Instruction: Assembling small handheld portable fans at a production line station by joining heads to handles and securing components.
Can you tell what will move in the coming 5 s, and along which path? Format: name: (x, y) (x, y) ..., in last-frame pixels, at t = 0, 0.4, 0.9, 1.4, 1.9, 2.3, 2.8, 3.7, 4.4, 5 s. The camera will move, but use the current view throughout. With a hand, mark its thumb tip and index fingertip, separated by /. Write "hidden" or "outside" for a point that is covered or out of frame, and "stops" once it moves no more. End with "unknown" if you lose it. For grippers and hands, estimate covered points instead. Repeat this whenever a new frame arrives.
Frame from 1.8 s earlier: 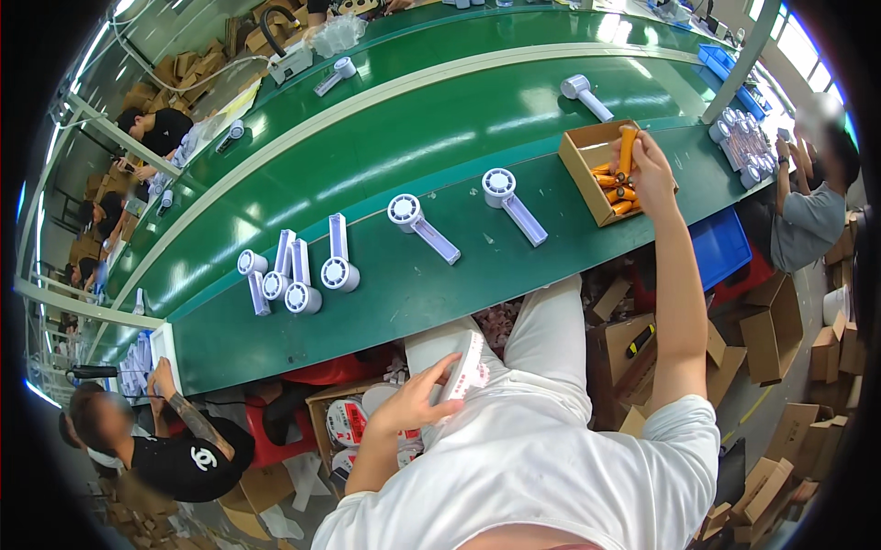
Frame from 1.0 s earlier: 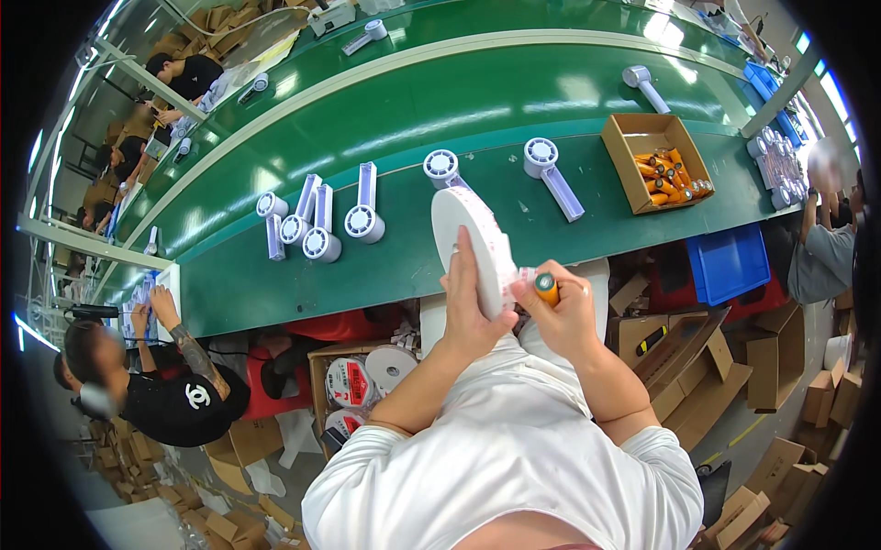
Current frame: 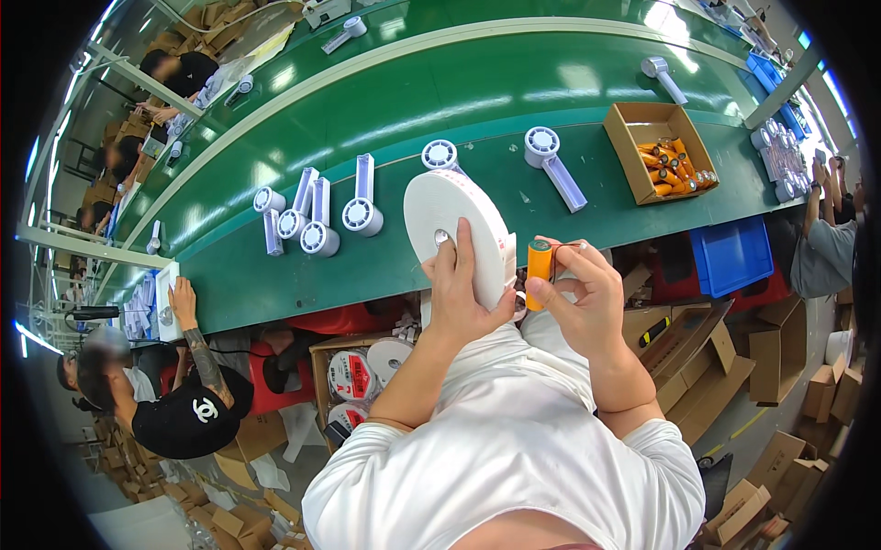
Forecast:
white foam tape roll: (456, 239) (464, 244) (484, 270) (479, 347) (461, 311) stops
orange battery with wire: (538, 274) (537, 274) (574, 246) (576, 206) (536, 224) (536, 221) (535, 225) (539, 218) (501, 209) (536, 129)
lavender handheld fan body: (443, 161) (443, 161) (443, 161) (443, 161) (443, 161) (443, 161) (469, 174) (460, 186) (472, 193) (495, 103)
left hand: (512, 291)/(462, 221) (516, 300)/(475, 226) (540, 325)/(510, 245) (480, 390)/(484, 321) (482, 339)/(474, 314) (465, 236)/(471, 222) (452, 183)/(457, 174) (452, 158)/(450, 143) (460, 162)/(463, 149) (447, 157)/(427, 137)
right hand: (530, 282)/(539, 248) (529, 285)/(539, 254) (565, 252)/(585, 226) (577, 207)/(585, 184) (533, 224)/(533, 206) (535, 222)/(533, 200) (536, 227)/(533, 206) (529, 218)/(534, 188) (484, 216)/(477, 192) (507, 115)/(507, 86)

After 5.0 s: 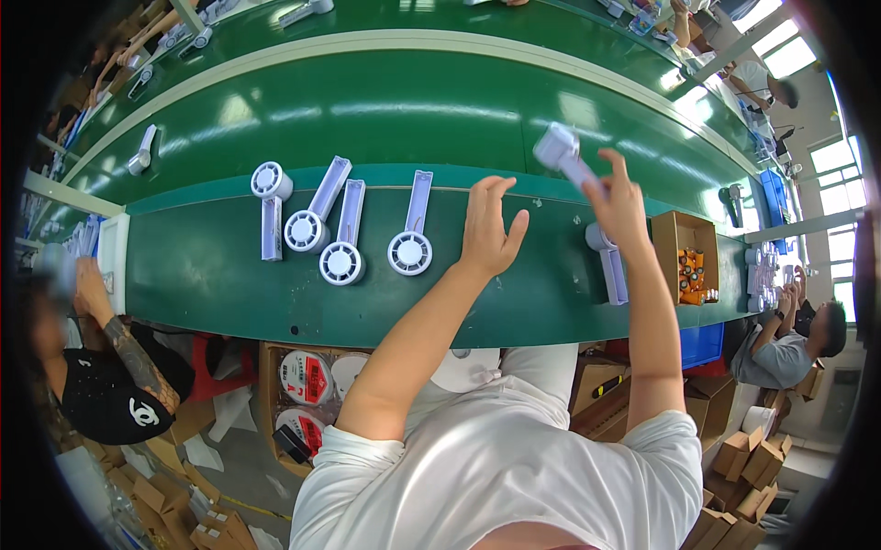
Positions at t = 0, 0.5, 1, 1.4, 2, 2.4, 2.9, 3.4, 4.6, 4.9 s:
white foam tape roll: (464, 363) (464, 363) (464, 363) (467, 354) (522, 396) (580, 392) (594, 379) (558, 338) (569, 358) (565, 354)
orange battery with wire: (589, 195) (616, 149) stops
orange battery with wire: hidden hidden hidden (688, 251) (719, 286) (666, 339) (595, 380) (654, 360) (594, 403) (590, 401)
lavender handheld fan body: (569, 158) (611, 132) stops
left hand: (526, 214)/(512, 181) (533, 222)/(530, 220) (539, 389)/(544, 381) (478, 381)/(472, 351) (507, 421)/(506, 370) (535, 421)/(559, 327) (556, 371)/(587, 320) (566, 383)/(546, 315) (570, 426)/(528, 303) (584, 391)/(529, 300)
right hand: (589, 185)/(600, 155) (674, 194)/(679, 189) (702, 254)/(703, 248) (693, 247)/(695, 247) (734, 280)/(719, 264) (665, 349)/(658, 320) (593, 386)/(581, 375) (649, 370)/(632, 349) (569, 395)/(582, 396) (571, 393)/(586, 397)

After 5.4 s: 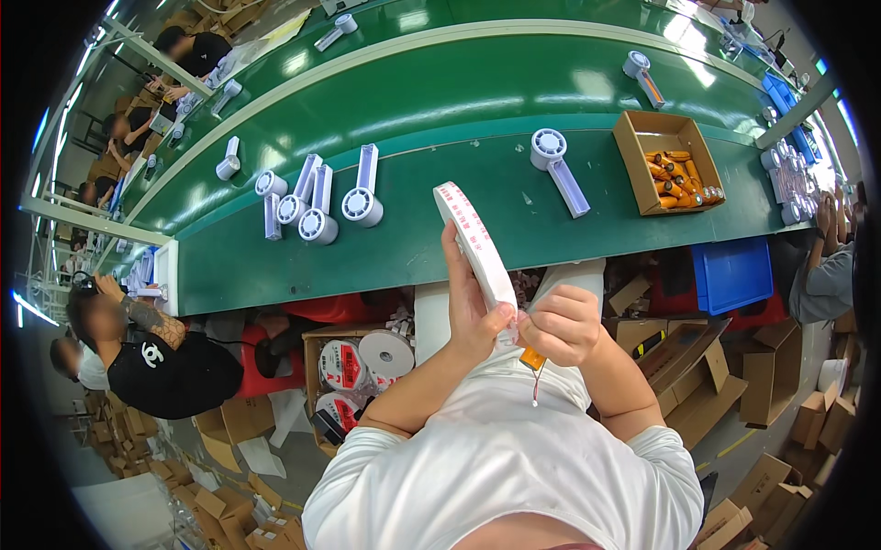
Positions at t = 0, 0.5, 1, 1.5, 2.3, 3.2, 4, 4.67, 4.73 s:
white foam tape roll: (475, 256) (464, 240) (426, 235) (469, 232) (499, 266) (460, 314) (465, 299) stops
orange battery with wire: (534, 356) (527, 361) (584, 271) (560, 267) (604, 229) (622, 184) (614, 190) stops
left hand: (513, 305)/(446, 217) (498, 277)/(448, 219) (439, 257)/(418, 212) (510, 284)/(456, 207) (528, 323)/(504, 241) (484, 363)/(481, 315) (537, 203)/(546, 196) (564, 179)/(559, 167) (565, 172)/(560, 159)
right hand: (515, 319)/(522, 322) (514, 325)/(521, 331) (568, 268)/(572, 257) (552, 280)/(553, 247) (595, 235)/(613, 207) (627, 179)/(629, 174) (617, 186)/(618, 179) (619, 184)/(622, 174) (619, 186)/(623, 173)

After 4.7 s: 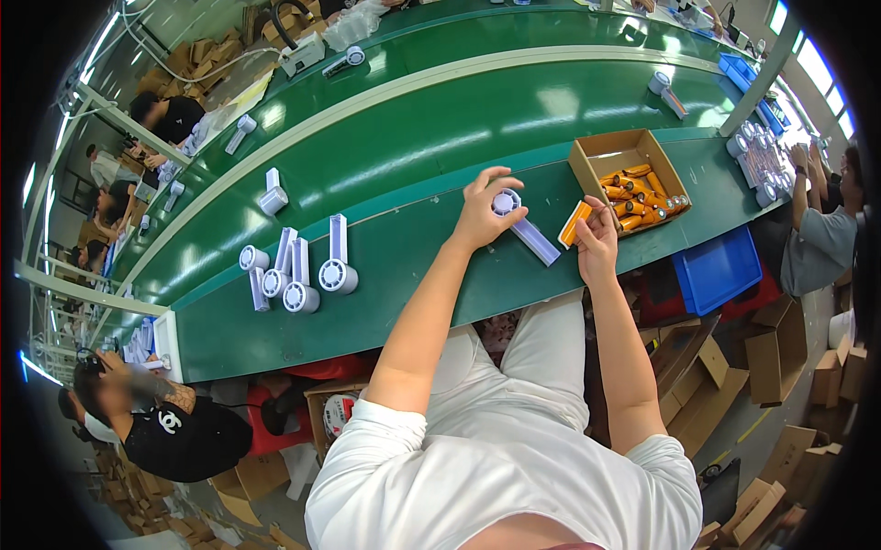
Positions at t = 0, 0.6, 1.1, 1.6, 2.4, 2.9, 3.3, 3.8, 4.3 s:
white foam tape roll: (447, 356) (447, 356) (447, 356) (447, 356) (447, 356) (434, 356) (431, 355) (479, 365) (432, 313)
orange battery with wire: (575, 224) (533, 244) (496, 185) (502, 121) stops
orange battery with wire: hidden hidden hidden hidden hidden hidden (637, 178) (611, 189) (535, 295)
lavender handheld fan body: (522, 224) (512, 228) (463, 183) (499, 139) stops
lavender handheld fan body: (273, 194) (273, 194) (273, 194) (273, 194) (491, 232) stops
left hand: (523, 214)/(518, 202) (514, 208)/(521, 201) (476, 175)/(463, 163) (321, 153)/(287, 152) (467, 238)/(491, 216) (464, 378)/(462, 352) (467, 375)/(450, 338) (482, 410)/(466, 336) (464, 348)/(414, 287)
right hand: (579, 218)/(583, 202) (536, 253)/(532, 230) (556, 225)/(557, 214) (558, 219)/(561, 221) (554, 220)/(558, 224) (667, 204)/(671, 200) (634, 190)/(637, 177) (626, 170)/(600, 164) (536, 268)/(518, 240)

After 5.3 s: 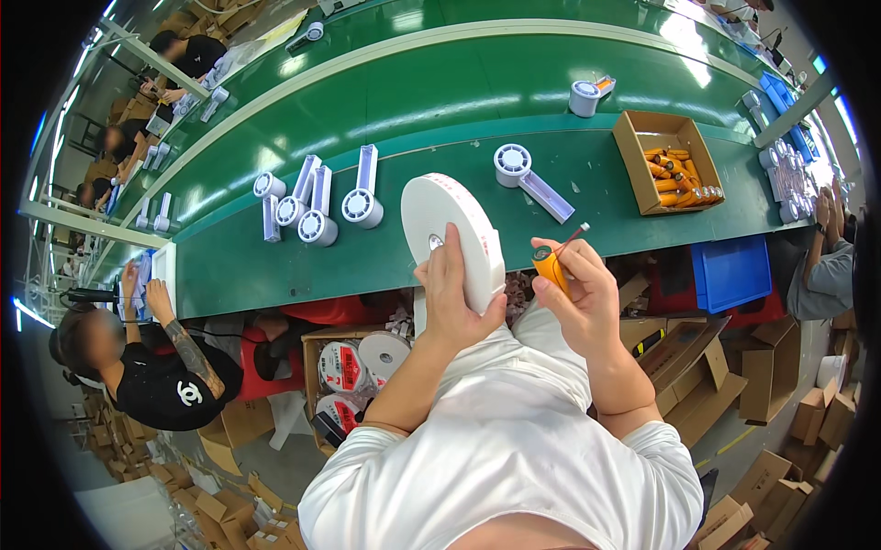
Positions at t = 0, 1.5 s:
white foam tape roll: (452, 245) (500, 328)
orange battery with wire: (552, 272) (642, 178)
left hand: (500, 295)/(445, 225) (511, 383)/(533, 315)
right hand: (537, 279)/(540, 244) (655, 179)/(652, 175)

